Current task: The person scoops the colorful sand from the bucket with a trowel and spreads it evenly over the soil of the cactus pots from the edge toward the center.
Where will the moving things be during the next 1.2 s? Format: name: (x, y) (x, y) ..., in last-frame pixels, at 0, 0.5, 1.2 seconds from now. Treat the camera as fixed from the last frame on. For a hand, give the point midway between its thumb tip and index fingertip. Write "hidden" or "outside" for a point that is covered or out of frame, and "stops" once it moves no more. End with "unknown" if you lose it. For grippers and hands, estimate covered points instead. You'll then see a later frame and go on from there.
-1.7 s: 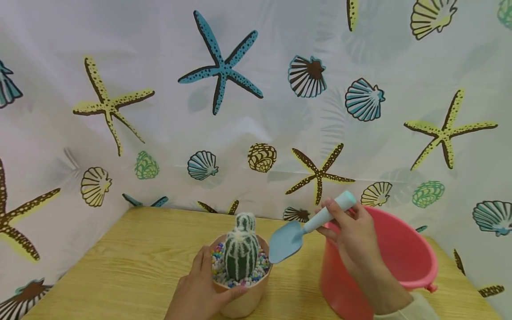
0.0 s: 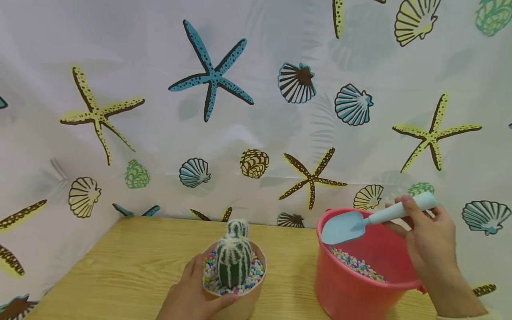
light blue trowel: (367, 221) (380, 239) (374, 248)
right hand: (378, 190) (376, 206) (369, 217)

